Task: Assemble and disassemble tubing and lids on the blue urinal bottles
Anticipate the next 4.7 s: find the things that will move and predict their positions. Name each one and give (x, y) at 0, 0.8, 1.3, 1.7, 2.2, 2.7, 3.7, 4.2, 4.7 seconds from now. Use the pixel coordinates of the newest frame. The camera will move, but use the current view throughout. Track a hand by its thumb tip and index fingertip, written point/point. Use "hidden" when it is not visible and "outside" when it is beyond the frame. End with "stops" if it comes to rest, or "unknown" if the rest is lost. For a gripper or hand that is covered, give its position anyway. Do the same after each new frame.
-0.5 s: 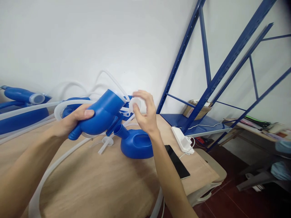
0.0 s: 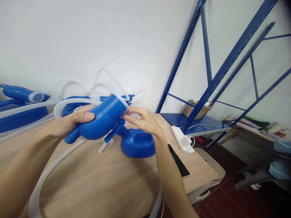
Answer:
blue urinal funnel with handle: (103, 118) (111, 121) (115, 125) (115, 119) (104, 121) (94, 129) (143, 124) (165, 112) (165, 113)
blue urinal bottle: (137, 144) (137, 144) (137, 144) (137, 144) (137, 144) (137, 144) (140, 143) (156, 125) (161, 127)
white plastic ring: (121, 100) (124, 104) (127, 114) (125, 104) (123, 114) (148, 110) (131, 135) hidden hidden
left hand: (97, 114)/(110, 114) (111, 127)/(117, 114) (116, 132)/(115, 125) (116, 124)/(115, 110) (106, 131)/(109, 113) (94, 139)/(103, 120) (149, 119)/(140, 129) (127, 121)/(114, 129) (101, 136)/(103, 128)
right hand: (122, 116)/(124, 121) (135, 119)/(142, 122) (136, 116)/(139, 119) (144, 103)/(144, 105) (120, 120)/(128, 123) (151, 104)/(150, 113) (147, 138)/(147, 133) (163, 123)/(162, 121) (165, 121)/(167, 123)

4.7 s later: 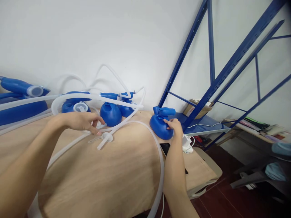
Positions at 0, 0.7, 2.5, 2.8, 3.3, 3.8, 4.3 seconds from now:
blue urinal bottle: (161, 126) (157, 121) stops
white plastic ring: hidden (98, 137) (116, 147) stops
translucent lid with strap: hidden (133, 143) (125, 140) stops
blue urinal bottle: (126, 109) (126, 109) (126, 109) (130, 113) (126, 121) (128, 121) (126, 125)
blue urinal funnel with handle: (127, 95) (127, 95) (127, 95) (135, 97) (132, 102) (134, 102) (135, 105)
translucent hose with cap: hidden hidden (81, 95) (73, 84) (65, 78) (69, 81) (60, 65)
left hand: (101, 132)/(103, 125) (107, 133)/(104, 134) (96, 122)/(103, 112) (108, 127)/(115, 116) (122, 117)/(119, 104) (121, 118)/(118, 119) (121, 118)/(125, 102)
right hand: (165, 119)/(167, 121) (129, 132)/(120, 129) (131, 107)/(132, 104) (132, 105)/(134, 101) (124, 111)/(129, 104) (127, 115)/(130, 104) (118, 117)/(122, 100)

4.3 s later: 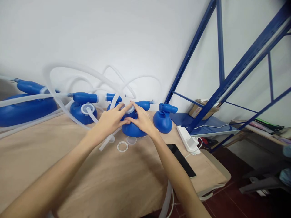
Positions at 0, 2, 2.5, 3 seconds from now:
translucent hose with cap: (73, 67) (48, 78) (49, 77) (50, 80)
left hand: (129, 119)/(132, 102) (112, 118)/(122, 107) stops
right hand: (125, 118)/(129, 100) (139, 118)/(137, 113) unknown

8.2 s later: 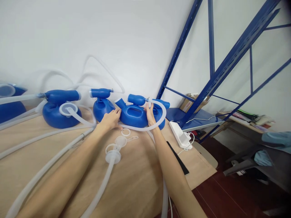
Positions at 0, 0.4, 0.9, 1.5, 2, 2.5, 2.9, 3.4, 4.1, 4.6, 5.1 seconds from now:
blue urinal funnel with handle: (137, 100) (144, 100) (136, 107) (138, 99) (135, 98) (139, 98) (133, 100) (141, 97) (140, 106) (142, 107) (141, 102)
translucent hose with cap: (114, 125) (118, 126) (122, 128) (128, 135) (128, 138) (129, 138) (129, 143) (129, 140) (126, 136) stops
white plastic ring: hidden hidden (125, 108) (123, 99) (125, 97) (127, 96) (119, 99) (127, 96) (128, 110) (136, 109) (131, 102)
translucent lid with strap: hidden hidden hidden hidden hidden (125, 96) (117, 98) (115, 95) (132, 122) (127, 134) (125, 123)
left hand: (121, 129)/(123, 110) (123, 118)/(120, 105) (124, 110)/(121, 99) (128, 98)/(127, 88) (121, 91)/(125, 88) (130, 98)/(127, 91) (119, 95)/(123, 94) (116, 92)/(116, 84) (134, 111)/(135, 109) (134, 114)/(135, 112) (129, 105)/(126, 109)
right hand: (146, 103)/(151, 100) (162, 99)/(152, 96) (152, 98)/(146, 103) (141, 95)/(142, 89) (140, 92)/(142, 89) (146, 92)/(145, 90) (141, 93)/(139, 94) (149, 91)/(147, 88) (144, 95)/(141, 98) (146, 94)/(140, 102) (148, 92)/(143, 98)

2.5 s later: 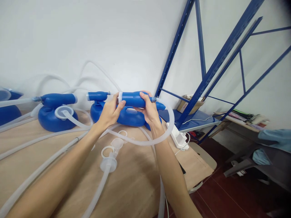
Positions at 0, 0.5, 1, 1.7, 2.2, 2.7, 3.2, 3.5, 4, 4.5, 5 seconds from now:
blue urinal funnel with handle: (134, 99) (128, 102) (135, 98) (135, 107) (137, 108) (136, 103) (139, 103) (139, 107) (139, 100) (126, 99) (120, 93)
translucent hose with cap: (125, 139) (125, 144) (125, 141) (122, 137) (121, 138) (122, 138) (123, 138) (122, 137) (123, 139) (122, 139) (115, 130)
white plastic ring: (121, 97) (112, 99) (120, 97) (123, 110) (131, 109) (126, 103) (126, 105) (123, 110) (122, 119) (128, 129) (128, 129)
translucent lid with strap: (119, 97) (110, 99) (109, 96) (125, 122) (120, 134) (120, 123) (113, 132) (114, 132) (115, 131) stops
left hand: (124, 99)/(122, 93) (113, 97)/(119, 96) (111, 94)/(111, 87) (129, 112)/(131, 110) (128, 115)/(130, 113) (124, 107)/(122, 110) (131, 111)/(127, 108) (129, 115)/(121, 116) (128, 121)/(120, 123) (126, 105)/(122, 92) (121, 101)/(115, 85)
right hand: (140, 93)/(140, 92) (135, 95)/(133, 95) (142, 92)/(141, 90) (139, 97)/(136, 100) (141, 96)/(135, 103) (142, 93)/(138, 99) (144, 95)/(143, 97) (146, 95)/(142, 99) (144, 95)/(144, 93) (135, 109)/(136, 92) (146, 97)/(138, 104)

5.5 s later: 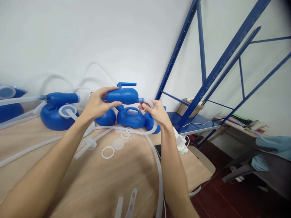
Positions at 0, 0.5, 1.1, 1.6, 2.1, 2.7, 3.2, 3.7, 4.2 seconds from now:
blue urinal funnel with handle: (123, 96) (122, 97) (121, 98) (124, 99) (120, 101) (113, 102) (115, 98) (113, 101) (106, 101)
translucent hose with cap: (116, 128) (116, 127) (118, 134) (115, 133) (113, 138) (112, 145) (109, 132) (111, 137) (108, 131)
left hand: (124, 102)/(119, 88) (124, 103)/(119, 90) (127, 101)/(118, 93) (131, 101)/(116, 94) (124, 103)/(116, 95) (116, 104)/(110, 96) (119, 105)/(111, 92) (121, 111)/(114, 95) (113, 108)/(109, 93)
right hand: (139, 102)/(140, 105) (140, 104)/(140, 96) (132, 103)/(138, 106) (135, 104)/(149, 111) (133, 112)/(131, 102) (127, 119)/(125, 105) (133, 108)/(131, 98) (128, 113)/(125, 102) (148, 101)/(147, 86)

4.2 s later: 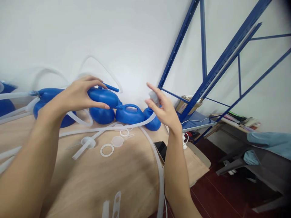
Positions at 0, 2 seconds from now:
blue urinal funnel with handle: (104, 97) (110, 110)
translucent hose with cap: (107, 129) (114, 126)
left hand: (112, 105)/(107, 89) (114, 116)/(113, 103)

